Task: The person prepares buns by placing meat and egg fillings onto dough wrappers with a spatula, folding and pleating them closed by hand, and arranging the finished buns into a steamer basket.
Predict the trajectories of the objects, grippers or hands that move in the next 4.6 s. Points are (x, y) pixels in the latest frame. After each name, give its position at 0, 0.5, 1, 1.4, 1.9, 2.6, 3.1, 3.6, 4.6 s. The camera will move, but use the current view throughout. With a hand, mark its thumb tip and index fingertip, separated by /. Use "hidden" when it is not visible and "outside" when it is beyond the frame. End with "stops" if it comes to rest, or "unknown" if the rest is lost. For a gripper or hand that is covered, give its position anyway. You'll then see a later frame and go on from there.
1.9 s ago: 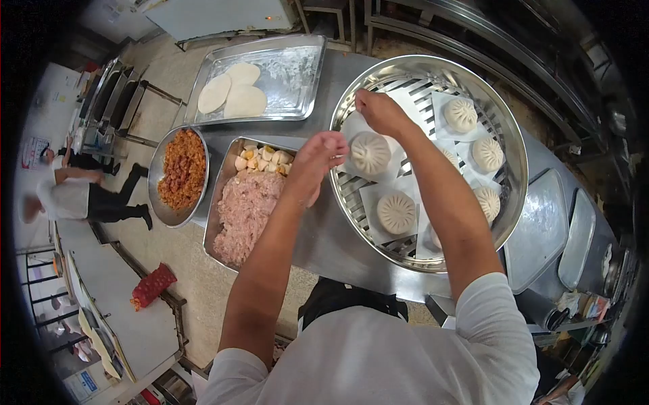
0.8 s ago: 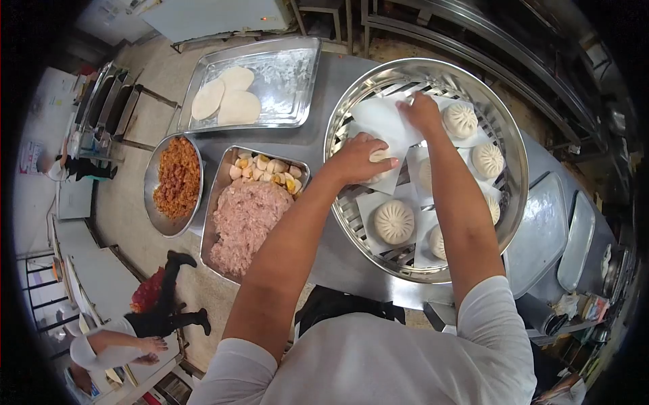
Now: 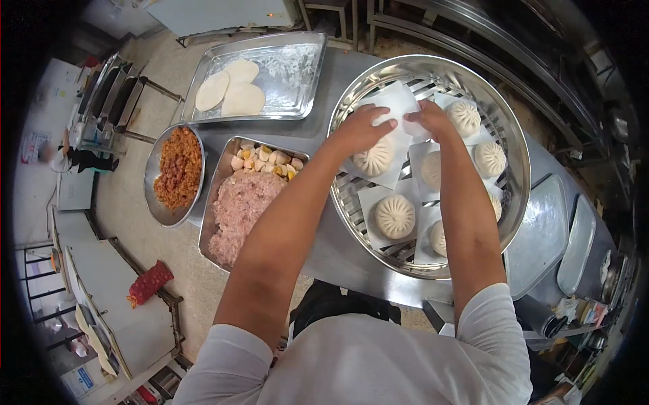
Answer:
stack of white paper squares: (393, 109) (410, 82) (326, 122) (272, 166) (263, 135) (147, 108) (157, 115) (206, 87) (186, 102)
round dough wrapper: (212, 91) (212, 91) (212, 91) (212, 91) (212, 91) (212, 91) (225, 89) (215, 79) (136, 170)
left hand: (395, 127)/(385, 111) (336, 99)/(342, 94) (270, 121)/(293, 103) (209, 171)/(235, 158) (199, 148)/(217, 134) (111, 118)/(120, 110) (118, 120)/(127, 113) (156, 83)/(167, 84) (110, 177)/(125, 155)
right hand: (402, 113)/(407, 110) (425, 87)/(428, 75) (335, 130)/(347, 108) (275, 189)/(284, 170) (245, 153)/(252, 138) (209, 94)/(225, 96) (221, 95)/(230, 91) (230, 73)/(220, 62) (131, 131)/(137, 133)

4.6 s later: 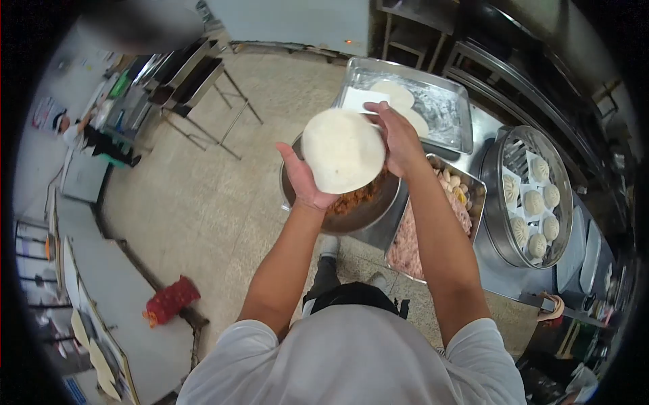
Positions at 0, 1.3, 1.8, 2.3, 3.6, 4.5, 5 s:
round dough wrapper: (343, 151) (180, 192) (258, 220) (243, 234) (295, 263) (289, 270) (288, 267)
metal filling spatula: hidden hidden hidden hidden (391, 177) (379, 202) (373, 212)
left hand: (276, 145)/(333, 125) (138, 208)/(172, 169) (198, 211)/(241, 203) (190, 235)/(232, 206) (250, 253)/(291, 238) (256, 267)/(284, 250) (252, 263)/(280, 245)
right hand: (383, 102)/(364, 108) (243, 241)/(236, 217) (285, 191)/(258, 190) (421, 255)/(429, 245) (414, 189)/(410, 184) (397, 203)/(392, 202) (388, 216)/(384, 211)

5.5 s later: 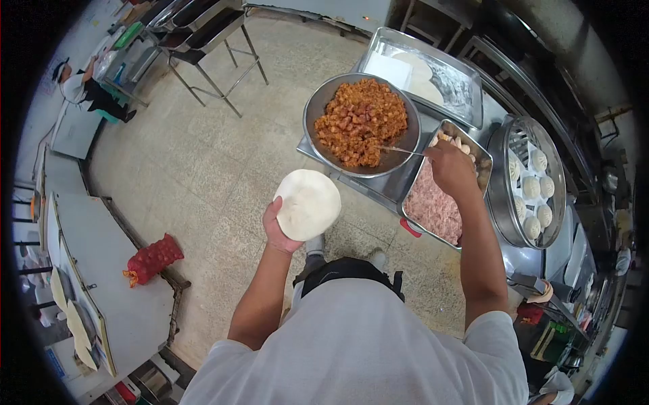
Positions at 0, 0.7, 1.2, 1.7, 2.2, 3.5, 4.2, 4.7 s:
round dough wrapper: (307, 205) (339, 197) (333, 195) (334, 192) (323, 196) (332, 194) (307, 195) (314, 194)
metal filling spatula: (404, 151) (391, 170) (379, 165) (377, 179) (352, 199) (381, 188) (340, 204) (381, 160)
left hand: (276, 197)/(302, 181) (312, 182)/(335, 174) (307, 181)/(330, 172) (306, 179)/(329, 170) (311, 190)/(324, 179) (312, 186)/(330, 176) (295, 190)/(303, 178) (283, 192)/(306, 176)
right hand: (436, 160)/(428, 156) (415, 175)/(407, 170) (408, 178)/(401, 171) (402, 192)/(394, 185) (391, 210)/(381, 203) (404, 196)/(397, 191) (380, 222)/(371, 214) (400, 170)/(392, 161)

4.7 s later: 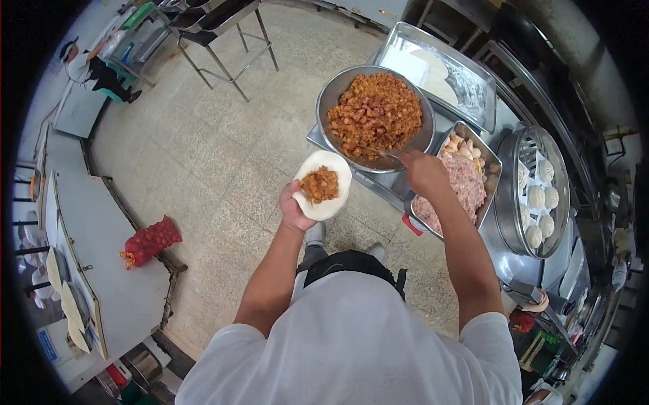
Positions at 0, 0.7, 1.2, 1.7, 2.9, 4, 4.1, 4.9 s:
round dough wrapper: (322, 185) (331, 185) (318, 182) (303, 185) (320, 162) (425, 176) (426, 174) (402, 173)
metal filling spatula: (393, 156) (367, 185) (354, 192) (371, 159) (365, 182) (480, 178) (473, 184) (450, 194)
left hand: (291, 182)/(316, 166) (320, 182)/(332, 167) (306, 178)/(318, 162) (272, 181)/(302, 166) (294, 154)/(321, 140) (403, 159)/(423, 151) (406, 159)/(425, 149) (385, 160)/(403, 151)
right hand: (412, 168)/(405, 158) (397, 211)/(387, 200) (388, 219)/(378, 206) (412, 191)/(401, 179) (396, 209)/(387, 196) (490, 199)/(485, 193) (483, 201)/(479, 195) (458, 207)/(455, 198)

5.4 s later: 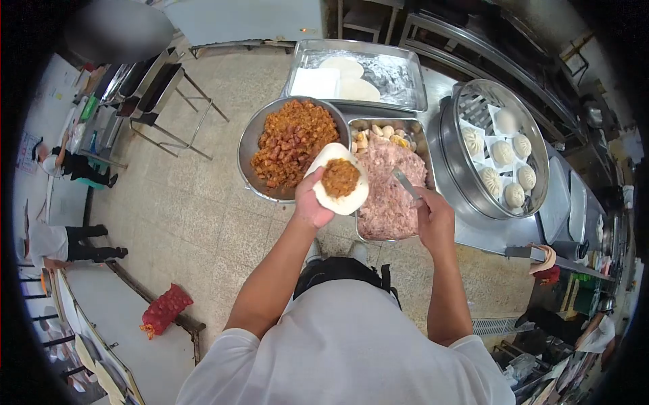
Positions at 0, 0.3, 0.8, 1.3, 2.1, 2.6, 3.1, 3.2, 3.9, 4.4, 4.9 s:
round dough wrapper: (338, 179) (378, 171) (367, 155) (340, 157) (305, 172) (304, 185) (331, 182) (336, 181) (286, 178) (301, 187) (317, 164)
metal filling spatula: (407, 184) (404, 190) (394, 185) (380, 176) (404, 191) (378, 208) (389, 202) (375, 189) (387, 156) (378, 150) (383, 151)
left hand: (318, 168)/(337, 158) (358, 157)/(377, 148) (357, 160)/(365, 136) (320, 149)/(339, 134) (275, 165)/(300, 148) (278, 177)/(303, 160) (313, 177)/(333, 163) (318, 175)/(340, 160) (260, 179)/(279, 156) (277, 189)/(295, 164) (301, 162)/(314, 145)
right hand: (421, 203)/(418, 188) (425, 216)/(420, 200) (429, 219)/(423, 205) (407, 206)/(404, 191) (429, 212)/(423, 203) (398, 224)/(394, 218) (409, 230)/(409, 221) (399, 229)/(398, 215) (411, 168)/(410, 167) (393, 163)/(393, 160) (396, 165)/(397, 160)

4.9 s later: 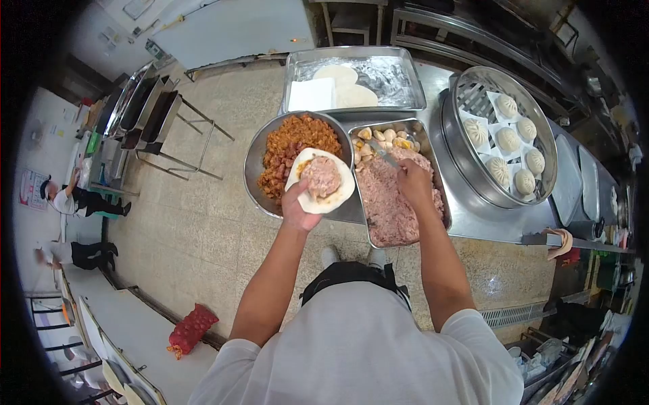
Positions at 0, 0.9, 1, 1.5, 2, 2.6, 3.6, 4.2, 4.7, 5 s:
round dough wrapper: (320, 180) (375, 166) (374, 167) (357, 175) (368, 189) (327, 192) (342, 194) (322, 174) (353, 194) (333, 206)
metal filling spatula: (386, 156) (398, 176) (399, 177) (417, 191) (439, 225) (429, 204) (404, 189) (445, 218) (444, 229) (444, 229)
boiled egg piece: hidden (373, 159) (372, 161) (350, 167) (368, 192) (321, 192) (345, 199) (324, 177) (354, 202) (332, 213)
left hand: (304, 181)/(315, 161) (364, 161)/(373, 143) (362, 163)/(370, 145) (330, 168)/(351, 153) (353, 177)/(375, 168) (305, 178)/(327, 166) (322, 176)/(346, 169) (308, 165)/(326, 154) (347, 188)/(353, 175) (332, 203)/(332, 183)
right hand: (401, 169)/(401, 164) (423, 213)/(420, 199) (424, 213)/(421, 199) (448, 226)/(444, 210) (455, 236)/(453, 234) (441, 216)/(436, 209) (438, 210)/(435, 202) (465, 228)/(462, 221) (396, 164)/(356, 169) (367, 172)/(336, 177)

